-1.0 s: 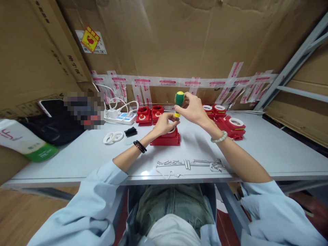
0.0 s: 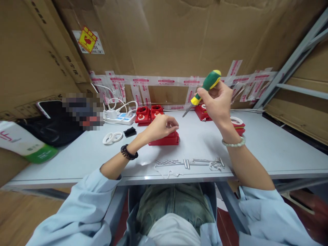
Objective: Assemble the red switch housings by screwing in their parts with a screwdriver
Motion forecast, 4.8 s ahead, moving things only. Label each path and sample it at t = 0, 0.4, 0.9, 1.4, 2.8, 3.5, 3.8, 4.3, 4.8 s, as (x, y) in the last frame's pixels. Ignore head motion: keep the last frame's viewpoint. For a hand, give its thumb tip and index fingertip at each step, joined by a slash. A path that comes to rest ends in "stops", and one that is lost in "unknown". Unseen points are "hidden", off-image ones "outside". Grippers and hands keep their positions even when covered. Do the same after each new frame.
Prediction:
green and yellow screwdriver: (202, 92) (196, 101) (194, 102) (186, 104) (171, 113) (176, 121) (169, 120) (171, 120) (173, 118)
red switch housing cover: (167, 137) (167, 137) (167, 137) (172, 134) (171, 136) (173, 137) (173, 137) (176, 133) (177, 135)
red switch housing base: (164, 143) (164, 143) (164, 143) (175, 141) (176, 142) (178, 143) stops
white plastic ring: (167, 129) (166, 127) (166, 127) (177, 127) (177, 128) (179, 128) stops
long silver screw: (176, 129) (173, 160) (172, 161) hidden hidden hidden hidden hidden hidden
left hand: (178, 129)/(179, 131) (171, 159)/(174, 160) (161, 141)/(165, 132) (170, 147)/(167, 125) (171, 147)/(170, 131) (176, 147)/(172, 135) (178, 145)/(174, 137) (177, 144)/(174, 136) (176, 135)/(177, 138)
right hand: (196, 88)/(199, 88) (189, 98)/(195, 99) (188, 99)/(195, 100) (181, 101)/(189, 101) (166, 115)/(175, 112) (169, 119)/(176, 111) (157, 119)/(171, 116) (164, 126)/(164, 120) (166, 120)/(169, 113)

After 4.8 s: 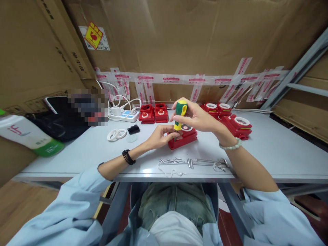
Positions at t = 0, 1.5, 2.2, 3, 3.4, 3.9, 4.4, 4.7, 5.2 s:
green and yellow screwdriver: (179, 117) (179, 118) (179, 116) (180, 114) (183, 116) (183, 114) (183, 114) (185, 112) (197, 105)
red switch housing cover: (183, 134) (177, 135) (176, 135) (175, 135) (175, 134) (174, 131) stops
red switch housing base: (184, 141) (178, 141) (177, 142) (177, 141) (177, 140) (178, 139) stops
white plastic ring: (187, 128) hidden hidden hidden hidden (175, 122) stops
long silver screw: hidden hidden hidden hidden hidden hidden (174, 136) (174, 134) (180, 156)
left hand: (181, 134)/(181, 138) (181, 135)/(174, 133) (180, 133)/(179, 132) (180, 134)/(177, 130) (180, 134)/(177, 129) (178, 138)/(175, 133) (175, 137)/(171, 136) (175, 134)/(172, 134) (183, 156)/(182, 157)
right hand: (172, 119)/(175, 112) (167, 116)/(179, 113) (169, 115)/(172, 111) (171, 113)/(177, 112) (170, 113)/(177, 111) (171, 114)/(179, 112) (172, 113)/(182, 107) (173, 111)/(183, 105) (187, 97)/(193, 94)

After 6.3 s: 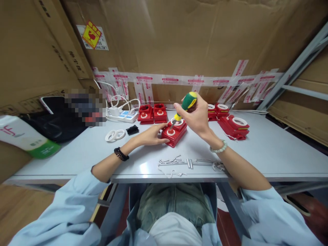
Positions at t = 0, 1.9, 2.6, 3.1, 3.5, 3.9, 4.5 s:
green and yellow screwdriver: (183, 109) (168, 117) (170, 115) (170, 113) stops
left hand: (169, 141)/(170, 125) (180, 142)/(181, 123) (178, 140)/(180, 120) (172, 130)/(171, 133) (174, 131)/(171, 131) stops
right hand: (173, 104)/(184, 104) (157, 108)/(164, 107) (166, 111)/(167, 109) (164, 118)/(167, 115) (168, 122)/(168, 121) (165, 125)/(167, 122) (165, 124)/(167, 121)

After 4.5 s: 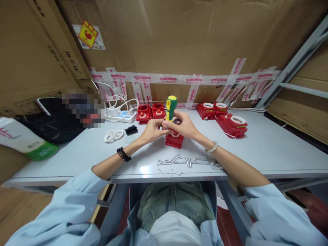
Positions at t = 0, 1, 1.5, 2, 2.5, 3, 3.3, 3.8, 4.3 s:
green and yellow screwdriver: (170, 112) (173, 112) (180, 116) (182, 115) (188, 112) (200, 107) (200, 107) (212, 102) (189, 117)
long silver screw: hidden hidden hidden hidden (167, 134) (175, 149) (177, 158) (177, 158) hidden
left hand: (175, 131)/(168, 131) (174, 132)/(171, 125) (174, 132)/(172, 128) (172, 132)/(169, 129) (169, 134)/(165, 135) (176, 150)/(173, 149) (181, 162)/(178, 160) (180, 141)/(173, 120) (165, 144)/(173, 124)
right hand: (163, 124)/(166, 121) (163, 120)/(162, 119) (164, 119)/(166, 122) (164, 117)/(174, 120) (170, 112)/(179, 117) (183, 101)/(190, 110) (183, 101)/(190, 110) (200, 92)/(201, 103) (180, 122)/(182, 122)

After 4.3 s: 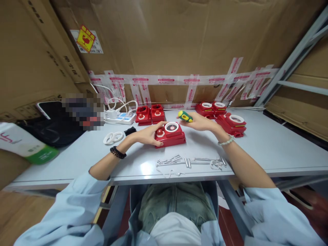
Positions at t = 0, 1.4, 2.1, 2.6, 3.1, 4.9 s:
green and yellow screwdriver: (187, 118) (210, 104) (209, 104) (208, 104) (196, 107) (182, 127)
red switch housing cover: (169, 133) (188, 103) (188, 104) (188, 104) (171, 116) (173, 116)
white plastic ring: (172, 126) (192, 95) (190, 98) (189, 98) (175, 112) (163, 118)
small black plastic insert: hidden (172, 129) (124, 140) (122, 124) (127, 130) (127, 130)
left hand: (164, 145)/(171, 125) (176, 133)/(176, 128) (131, 144)/(130, 139) (128, 128)/(126, 125) (167, 121)/(168, 105) (165, 106)/(161, 129)
right hand: (178, 123)/(181, 122) (199, 91)/(203, 97) (198, 93)/(201, 97) (197, 93)/(201, 99) (183, 102)/(191, 108) (172, 134)/(178, 96)

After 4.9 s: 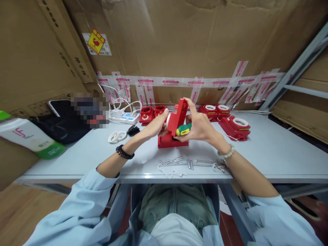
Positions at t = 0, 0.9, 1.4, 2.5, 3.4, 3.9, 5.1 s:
green and yellow screwdriver: (186, 129) (189, 126) (189, 123) (187, 127) (187, 125) (197, 123) (189, 125)
red switch housing cover: (177, 118) (180, 114) (182, 111) (179, 115) (179, 114) (182, 125) (179, 127)
red switch housing base: (173, 141) (173, 141) (173, 141) (173, 141) (173, 141) (173, 141) (179, 136)
white plastic ring: (168, 120) (170, 117) (172, 114) (166, 115) (110, 136) stops
left hand: (170, 108)/(165, 130) (172, 110)/(166, 124) (171, 119)/(176, 104) (164, 103)/(171, 113) (117, 129)/(115, 129) (181, 132)/(187, 107) (171, 139)/(172, 120)
right hand: (175, 135)/(183, 98) (175, 136)/(186, 95) (175, 131)/(188, 95) (174, 135)/(185, 98) (175, 135)/(185, 98) (192, 126)/(186, 127) (186, 138)/(194, 133)

